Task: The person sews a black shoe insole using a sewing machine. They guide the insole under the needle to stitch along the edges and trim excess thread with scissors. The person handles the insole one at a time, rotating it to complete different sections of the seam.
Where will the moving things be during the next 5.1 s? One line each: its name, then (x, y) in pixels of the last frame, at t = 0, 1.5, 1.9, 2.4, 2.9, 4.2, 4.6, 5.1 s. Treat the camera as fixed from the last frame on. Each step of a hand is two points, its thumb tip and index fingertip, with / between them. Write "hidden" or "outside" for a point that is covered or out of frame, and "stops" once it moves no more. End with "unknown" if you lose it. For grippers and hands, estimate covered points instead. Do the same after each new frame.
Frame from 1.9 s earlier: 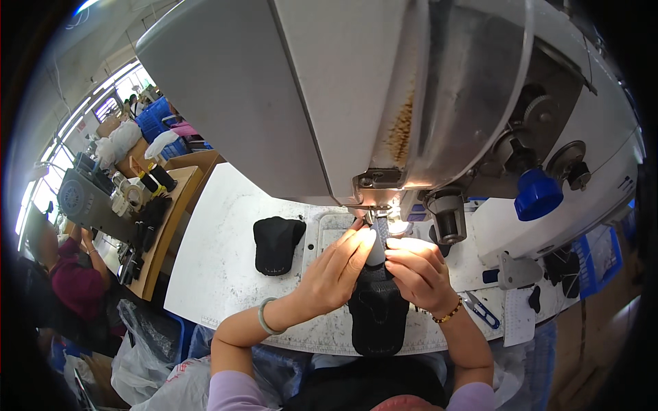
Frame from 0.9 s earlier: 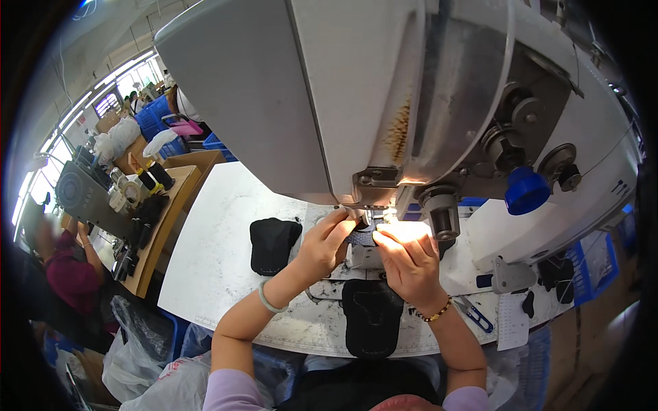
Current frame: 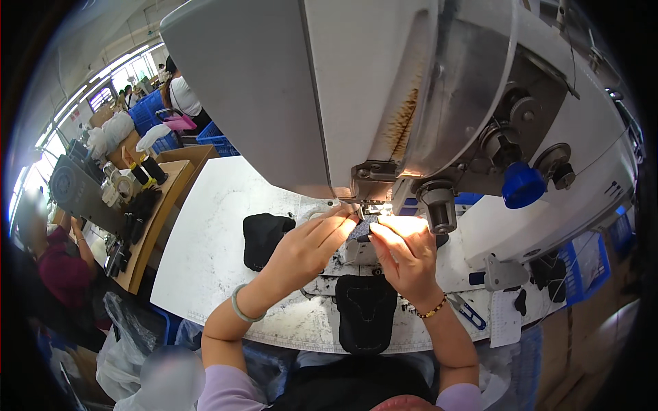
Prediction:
black mesh insole piece: (360, 226) (353, 243) (373, 247) (364, 240) (355, 241) (268, 241) stops
black mesh insole piece: (366, 312) (366, 312) (366, 312) (366, 312) (366, 312) (366, 312) (372, 309) (373, 296)
left hand: (331, 240)/(352, 221) (346, 229)/(349, 215) (368, 239)/(360, 226) (361, 227)/(356, 218) (343, 215)/(350, 212) (305, 254)/(289, 230) (359, 306)/(357, 272) (358, 304)/(357, 288)
right hand: (372, 244)/(374, 231) (381, 259)/(374, 246) (395, 247)/(395, 229) (412, 244)/(392, 232) (390, 250)/(383, 240) outside (446, 241)/(443, 228) (433, 241)/(437, 225)

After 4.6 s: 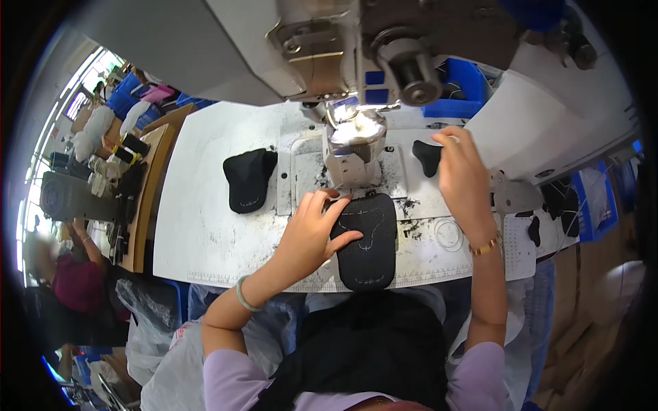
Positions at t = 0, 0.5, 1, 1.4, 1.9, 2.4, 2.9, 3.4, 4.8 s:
black mesh insole piece: (366, 239) (364, 224) (339, 212) (353, 224) (354, 219) (343, 207) (339, 208) (345, 200) (341, 159)
small black three-lobed patch: (426, 156) (427, 155) (429, 155) (427, 154) (361, 205) (345, 197) (340, 196) (341, 188) (320, 136)
left hand: (355, 238)/(348, 198) (353, 235)/(348, 216) (323, 200)/(327, 179) (343, 201)/(353, 189) (347, 189)/(364, 184) (348, 194)/(359, 192) (342, 193)/(355, 187) (334, 182)/(349, 175) (325, 137)/(330, 136)
right hand: (446, 156)/(441, 140) (433, 159)/(435, 142) (432, 158)/(437, 143) (431, 157)/(438, 145) (372, 200)/(381, 174) (364, 191)/(384, 169) (357, 191)/(378, 172) (378, 213)/(360, 221) (361, 174)/(355, 147)

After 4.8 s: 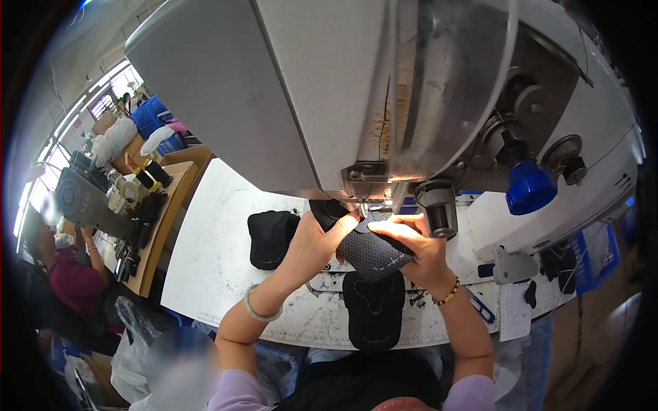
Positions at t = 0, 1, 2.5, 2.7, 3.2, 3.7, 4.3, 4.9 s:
black mesh insole piece: (367, 241) (361, 231) (353, 228) (354, 230) (353, 230) (364, 230) (374, 231) (363, 227)
small black three-lobed patch: (352, 220) (347, 217) (348, 232) (360, 237) (360, 232) (370, 231) (375, 231) hidden
left hand: (353, 217)/(356, 214) (346, 212)/(351, 211) (342, 214)/(348, 207) (348, 223)/(355, 221) (339, 225)/(346, 227) (356, 251)/(370, 237) (354, 245)/(369, 234) (339, 229)/(354, 217)
right hand: (378, 250)/(377, 226) (406, 239)/(389, 225) (408, 228)/(403, 218) (410, 226)/(414, 220) (387, 242)/(397, 227) (399, 239)/(413, 233) (404, 241)/(393, 235) (387, 243)/(376, 232)

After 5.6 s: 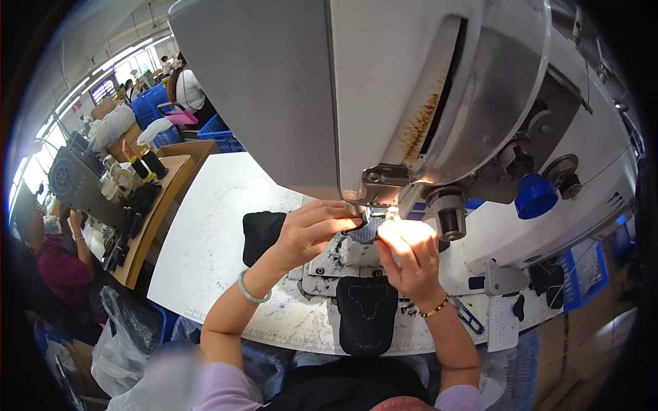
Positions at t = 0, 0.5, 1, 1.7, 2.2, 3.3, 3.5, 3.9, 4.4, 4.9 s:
black mesh insole piece: (364, 228) (367, 228) (371, 228) (365, 251) (368, 250) (360, 228) (365, 222) (367, 226) (340, 223) (347, 244)
small black three-lobed patch: hidden hidden hidden (360, 250) (365, 246) hidden hidden hidden (348, 216) (351, 222)
left hand: (340, 228)/(353, 220) (337, 237)/(354, 226) (346, 246)/(361, 230) (339, 258)/(359, 233) (346, 251)/(358, 228) (340, 227)/(350, 218) (340, 230)/(350, 218) (324, 235)/(357, 221) (343, 204)/(350, 194) (345, 222)/(353, 209)
right hand: (381, 246)/(382, 234) (375, 251)/(377, 239) (383, 241)/(384, 226) (370, 266)/(372, 258) (380, 267)/(376, 256) (377, 250)/(372, 234) (376, 248)/(372, 232) (377, 246)/(376, 230) (376, 248)/(376, 235) (371, 261)/(364, 247)

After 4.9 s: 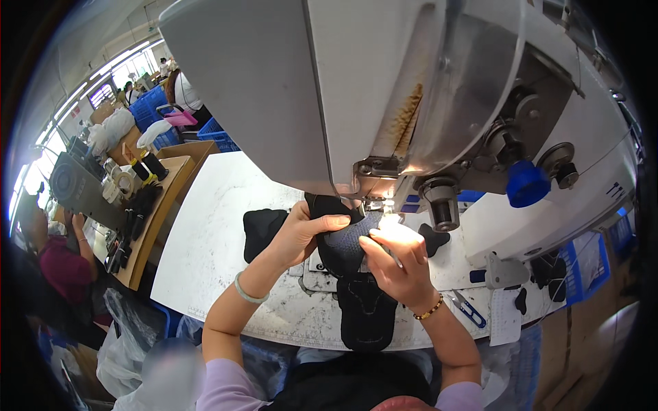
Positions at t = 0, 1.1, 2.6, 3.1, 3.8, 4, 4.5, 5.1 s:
black mesh insole piece: (344, 238) (370, 241) (345, 227) (265, 237) stops
black mesh insole piece: (367, 311) (367, 311) (367, 311) (367, 311) (367, 279) (366, 274) stops
small black three-lobed patch: (347, 216) (352, 231) (337, 211) (265, 228) stops
small black three-lobed patch: (434, 238) (434, 238) (434, 238) (432, 243) (377, 296) (379, 288) (365, 279) (362, 277)
left hand: (343, 217)/(351, 204) (367, 239)/(360, 223) (319, 195)/(325, 191) (321, 267)/(315, 245) (341, 252)/(349, 250) (365, 265)/(367, 243) (367, 263)/(371, 253) (367, 263)/(370, 254)
right hand: (370, 255)/(362, 241) (407, 240)/(395, 232) (446, 208)/(446, 199) (436, 239)/(442, 227) (386, 289)/(383, 275) (386, 270)/(405, 259) (382, 261)/(404, 253) (378, 260)/(401, 253)

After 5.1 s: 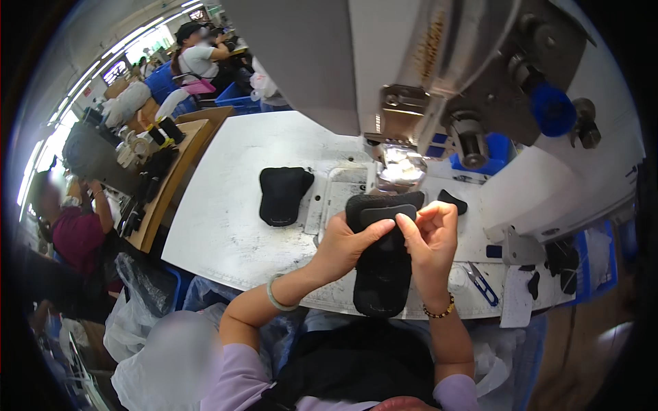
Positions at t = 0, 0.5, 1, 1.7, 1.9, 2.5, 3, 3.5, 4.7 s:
black mesh insole piece: (382, 229) (376, 220) (371, 189) (362, 190) (372, 185) (380, 194) (383, 192) (377, 191) (377, 177)
small black three-lobed patch: (388, 217) (375, 206) (368, 170) (356, 179) (377, 176) (370, 172) (373, 171) (371, 170) (351, 175)
left hand: (388, 221)/(391, 213) (375, 204)/(379, 195) (360, 159)/(369, 160) (348, 165)/(355, 163) (361, 155)/(367, 153) (370, 157)/(376, 152) (372, 168)/(378, 171) (366, 167)/(371, 156) (373, 170)/(373, 169)
right hand: (399, 219)/(423, 214) (399, 240)/(383, 244) (393, 206)/(380, 181) (379, 225)/(369, 195) (386, 215)/(379, 184) (397, 215)/(384, 185) (398, 216)/(389, 187) (408, 215)/(389, 184) (405, 204)/(395, 192)

